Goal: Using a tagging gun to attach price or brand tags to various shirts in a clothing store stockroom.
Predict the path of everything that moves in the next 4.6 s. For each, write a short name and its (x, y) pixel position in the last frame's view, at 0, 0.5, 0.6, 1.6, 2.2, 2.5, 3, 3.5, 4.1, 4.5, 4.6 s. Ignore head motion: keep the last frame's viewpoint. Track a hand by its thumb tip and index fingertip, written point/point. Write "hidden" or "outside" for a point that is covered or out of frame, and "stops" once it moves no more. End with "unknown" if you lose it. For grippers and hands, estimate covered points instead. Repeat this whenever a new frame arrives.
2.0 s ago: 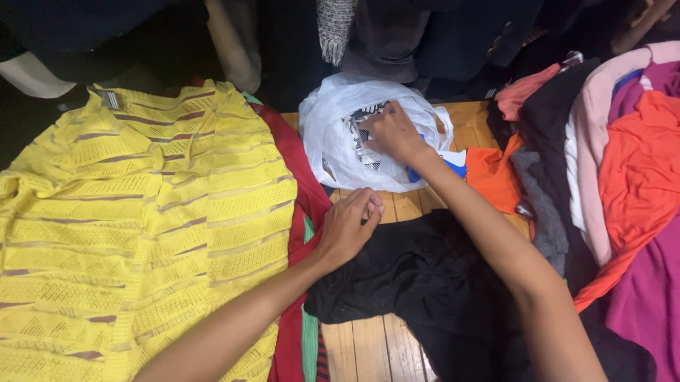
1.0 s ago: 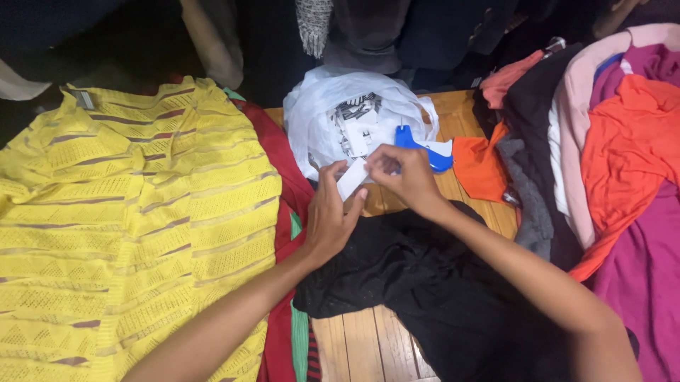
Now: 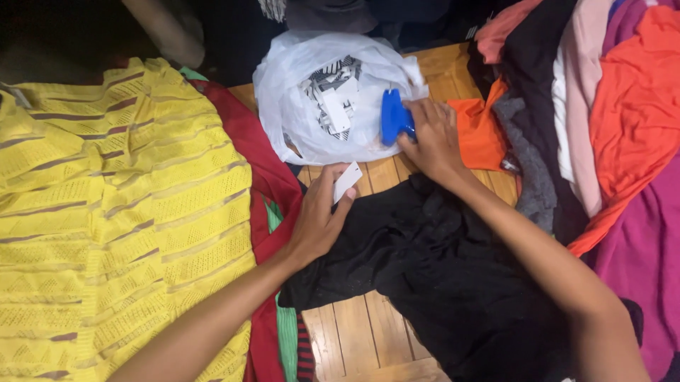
blue and white tagging gun: (397, 119) (423, 159) (423, 169) (425, 193) (419, 201) (432, 189) stops
striped black and white paper tag: (346, 181) (350, 188) (351, 189) (365, 194) (375, 204) (390, 185) (390, 187) (395, 206) stops
left hand: (349, 188)/(351, 173) (359, 192)/(357, 170) (362, 195)/(358, 172) (365, 196)/(370, 178) (385, 207)/(384, 188) (372, 202)/(365, 194) (366, 218)/(357, 216) (359, 187)/(371, 189) (367, 196)/(371, 185) stops
right hand: (402, 134)/(403, 104) (416, 165)/(405, 162) (422, 175)/(405, 170) (418, 198)/(397, 208) (408, 216)/(382, 207) (420, 198)/(398, 196) (409, 198)/(403, 179) (421, 205)/(411, 185) stops

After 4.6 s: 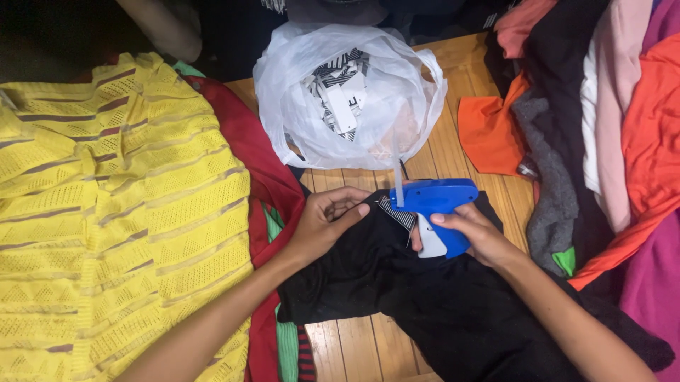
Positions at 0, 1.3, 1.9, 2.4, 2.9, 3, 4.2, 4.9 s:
blue and white tagging gun: (436, 208) (410, 242) (445, 204) (441, 202) (426, 211) (425, 212) (425, 224) (405, 234)
striped black and white paper tag: (397, 214) (375, 214) (411, 208) (406, 201) (392, 217) (391, 218) (387, 230) (385, 230)
black shirt: (457, 296) (455, 309) (459, 301) (457, 299) (458, 298) (458, 298) (458, 308) (457, 312)
left hand: (371, 207)/(376, 196) (367, 206)/(367, 202) (360, 211)/(375, 179) (362, 207)/(362, 211) (361, 199)/(361, 198) (360, 198)/(363, 201) (375, 218)/(382, 215) (369, 215)/(379, 200)
right hand: (425, 217)/(413, 191) (397, 247)/(401, 213) (432, 204)/(423, 199) (433, 202)/(414, 199) (409, 212)/(415, 202) (409, 214)/(412, 201) (398, 235)/(398, 229) (394, 237)/(400, 220)

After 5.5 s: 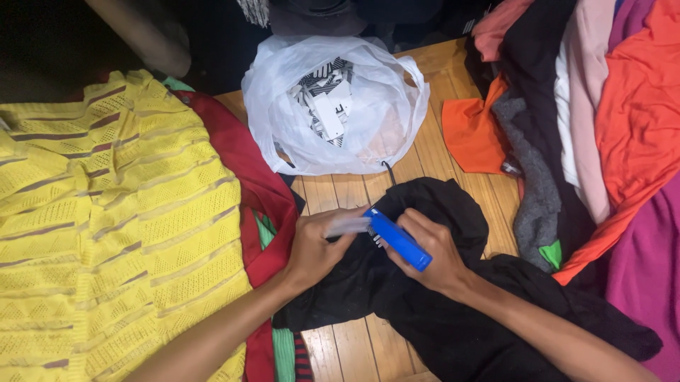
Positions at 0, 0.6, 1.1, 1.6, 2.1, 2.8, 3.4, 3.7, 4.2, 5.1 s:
blue and white tagging gun: (398, 240) (398, 238) (401, 230) (388, 243) (406, 243) (424, 208) (405, 206) (409, 202) (387, 154) (352, 123)
striped black and white paper tag: (377, 236) (376, 233) (366, 229) (360, 231) (347, 203) (351, 213) (352, 216) stops
black shirt: (446, 308) (446, 308) (445, 309) (445, 311) (445, 308) (446, 300) (446, 301) (445, 302) (442, 303) (438, 293)
left hand: (361, 227)/(371, 212) (367, 226)/(375, 203) (353, 219)/(361, 203) (355, 213)/(355, 206) (339, 196)/(339, 189) (339, 199)/(341, 190) (341, 203)/(344, 196) stops
right hand: (384, 241)/(397, 240) (383, 236)/(394, 236) (388, 236)/(393, 232) (381, 244)/(388, 232) (391, 242)/(401, 226) (412, 205)/(424, 193) (423, 214)/(417, 193) (419, 205)/(417, 187) (387, 148)/(398, 139) (368, 138)/(368, 110)

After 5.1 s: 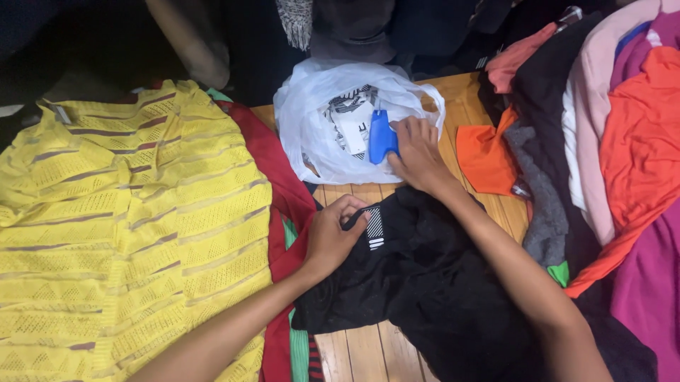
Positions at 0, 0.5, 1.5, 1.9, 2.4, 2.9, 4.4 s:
striped black and white paper tag: (374, 228) (376, 221) (436, 194) (442, 190) (404, 178) (414, 238) (310, 283)
black shirt: (457, 302) (458, 299) (472, 280) (475, 283) (463, 280) (496, 311) (298, 362)
left hand: (366, 216)/(366, 209) (366, 207)/(369, 199) (376, 221)/(358, 218) (339, 249)/(341, 230) (302, 194)/(309, 163) (314, 272)/(313, 247) (229, 299)/(240, 265)
right hand: (391, 155)/(392, 129) (393, 207)/(378, 192) (501, 143)/(512, 156) (502, 142)/(530, 161) (476, 128)/(463, 122) (488, 274)/(499, 220) (358, 338)/(336, 295)

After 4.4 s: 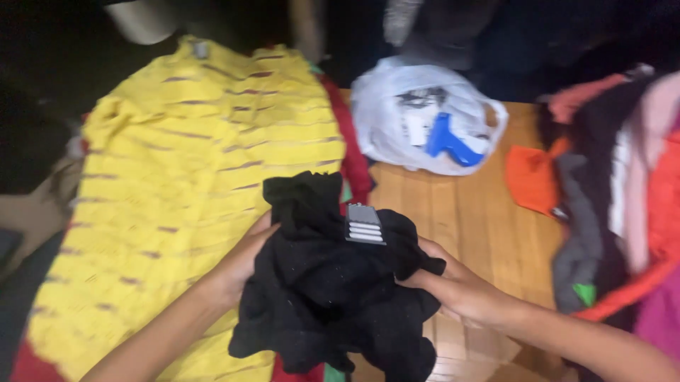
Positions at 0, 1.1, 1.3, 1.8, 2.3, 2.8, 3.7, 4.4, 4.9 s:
striped black and white paper tag: (363, 225) (237, 123) (208, 99) (185, 73) hidden hidden (234, 43) stops
black shirt: (335, 292) (186, 243) (178, 220) (194, 192) (208, 165) (239, 162) (218, 178) (218, 206) (207, 216)
left hand: (295, 220)/(302, 202) (76, 190)/(91, 161) (36, 189)/(51, 158) (44, 99)/(47, 95) (52, 42)/(40, 26) (133, 38)/(128, 35) (176, 204)/(168, 226) (145, 203)/(155, 196) (49, 208)/(67, 207)
right hand: (396, 277)/(381, 243) (311, 195)/(310, 180) (337, 120)/(341, 112) (337, 93)/(322, 98) (326, 57)/(307, 36) (343, 55)/(323, 32) (277, 180)/(276, 183) (244, 191)/(245, 174) (296, 196)/(302, 173)

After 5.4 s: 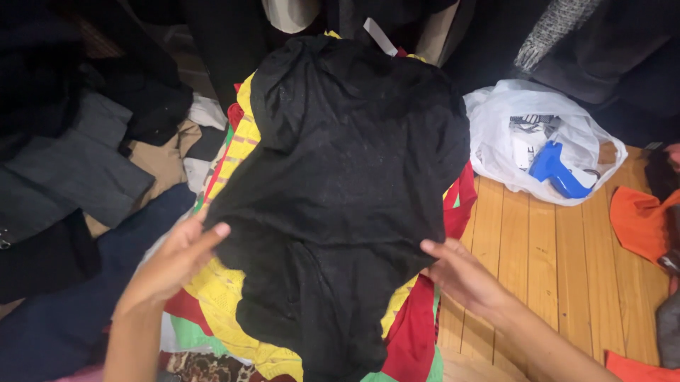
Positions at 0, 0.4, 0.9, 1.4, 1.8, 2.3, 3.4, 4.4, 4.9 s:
black shirt: (338, 196) (330, 204) (315, 217) (323, 214) (327, 204) (333, 189) (332, 187) (344, 185) (350, 191)
left hand: (225, 225)/(239, 206) (197, 226)/(182, 209) (157, 239)/(155, 243) (206, 244)/(189, 233) (272, 162)/(246, 148) (240, 85)/(242, 88) (203, 55)/(207, 58) (320, 77)/(312, 50) (323, 60)/(324, 41)
right hand: (425, 242)/(414, 228) (445, 247)/(430, 238) (448, 310)/(423, 295) (434, 303)/(427, 321) (442, 209)/(431, 199) (459, 154)/(459, 143) (445, 123)/(453, 108) (437, 100)/(440, 81) (441, 94)/(445, 84)

